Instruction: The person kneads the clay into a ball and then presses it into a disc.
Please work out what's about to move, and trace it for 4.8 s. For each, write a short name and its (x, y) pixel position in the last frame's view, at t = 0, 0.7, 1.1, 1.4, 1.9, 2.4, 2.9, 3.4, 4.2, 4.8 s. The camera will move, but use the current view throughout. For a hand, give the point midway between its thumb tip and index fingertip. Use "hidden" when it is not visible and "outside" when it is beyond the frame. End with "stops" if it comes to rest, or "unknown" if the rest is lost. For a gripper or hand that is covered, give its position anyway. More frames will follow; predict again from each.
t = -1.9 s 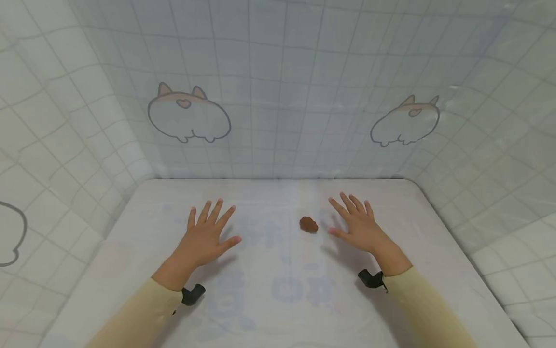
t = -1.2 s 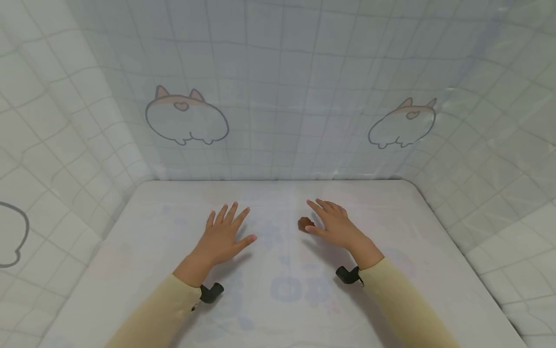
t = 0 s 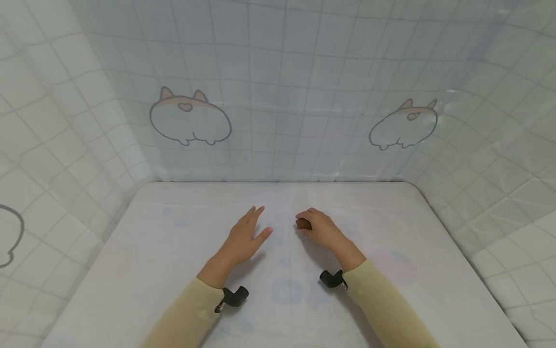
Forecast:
brown lump of clay: (303, 223) (292, 217) (284, 216) (279, 220) (276, 225) (285, 231) (280, 233) (281, 237) (288, 231) (284, 232)
left hand: (259, 219) (267, 209) (261, 199) (259, 197) (258, 199) (269, 203) (255, 198) (260, 195) (271, 205) (263, 198)
right hand: (291, 226) (278, 217) (272, 216) (268, 219) (271, 213) (290, 180) (280, 194) (285, 203) (291, 182) (284, 192)

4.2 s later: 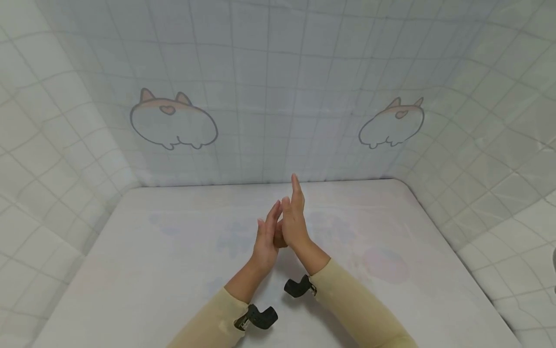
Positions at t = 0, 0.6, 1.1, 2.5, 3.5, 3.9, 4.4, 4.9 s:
left hand: (261, 210) (253, 204) (253, 189) (258, 193) (269, 203) (263, 205) (251, 195) (261, 205)
right hand: (282, 186) (275, 197) (273, 208) (279, 192) (282, 199) (279, 190) (273, 204) (281, 203)

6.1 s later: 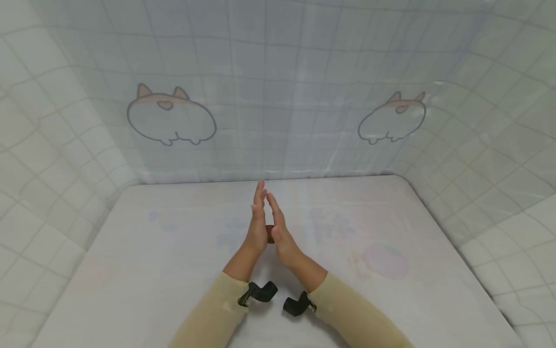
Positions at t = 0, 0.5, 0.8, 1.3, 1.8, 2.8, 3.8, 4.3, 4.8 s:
brown lump of clay: (270, 234) (279, 234) (282, 231) (281, 230) (274, 230) (283, 231) (273, 229) (274, 231) (282, 233)
left hand: (250, 193) (265, 199) (270, 203) (260, 200) (251, 190) (268, 203) (249, 188) (256, 190) (270, 203)
right hand: (266, 211) (281, 198) (283, 187) (279, 190) (273, 202) (278, 184) (270, 205) (279, 205) (289, 191)

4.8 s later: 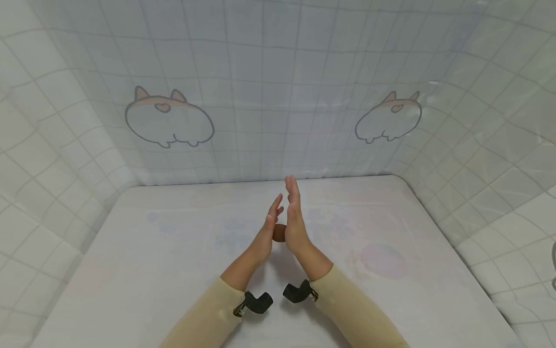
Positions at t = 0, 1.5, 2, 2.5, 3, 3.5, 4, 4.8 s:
brown lump of clay: (279, 233) (276, 229) (282, 230) (277, 231) (267, 232) (278, 233) (274, 232) (278, 234)
left hand: (267, 203) (258, 194) (265, 204) (254, 199) (241, 188) (262, 199) (251, 197) (260, 199)
right hand: (285, 191) (282, 197) (286, 184) (275, 194) (263, 208) (280, 189) (272, 191) (278, 199)

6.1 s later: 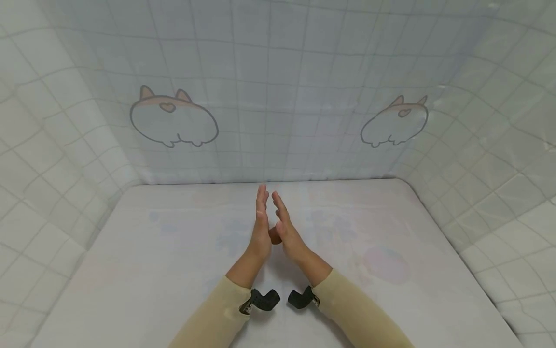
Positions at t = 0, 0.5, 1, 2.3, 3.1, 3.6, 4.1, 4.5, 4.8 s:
brown lump of clay: (275, 235) (278, 240) (280, 239) (280, 239) (277, 243) stops
left hand: (252, 198) (261, 205) (265, 210) (266, 206) (253, 207) (258, 206) (262, 212) (252, 205) (261, 208)
right hand: (270, 207) (273, 210) (275, 201) (285, 202) (273, 211) (279, 208) (275, 202) (275, 212) (282, 211)

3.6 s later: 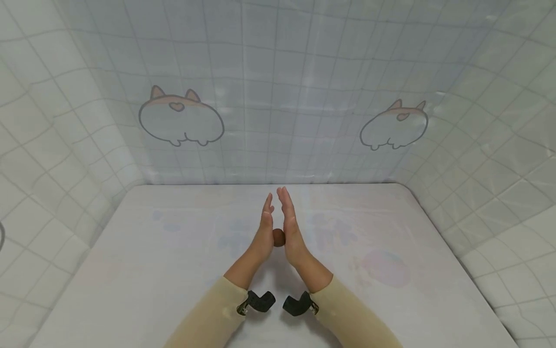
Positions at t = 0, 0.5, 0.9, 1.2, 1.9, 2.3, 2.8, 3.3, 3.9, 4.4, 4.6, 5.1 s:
left hand: (260, 201) (264, 206) (255, 199) (263, 202) (265, 206) (251, 194) (260, 195) (267, 203) (257, 194) (261, 197) (266, 204) (256, 206)
right hand: (281, 202) (277, 197) (277, 207) (283, 205) (283, 195) (271, 205) (276, 204) (279, 191) (271, 203) (283, 200) (283, 195) (271, 197)

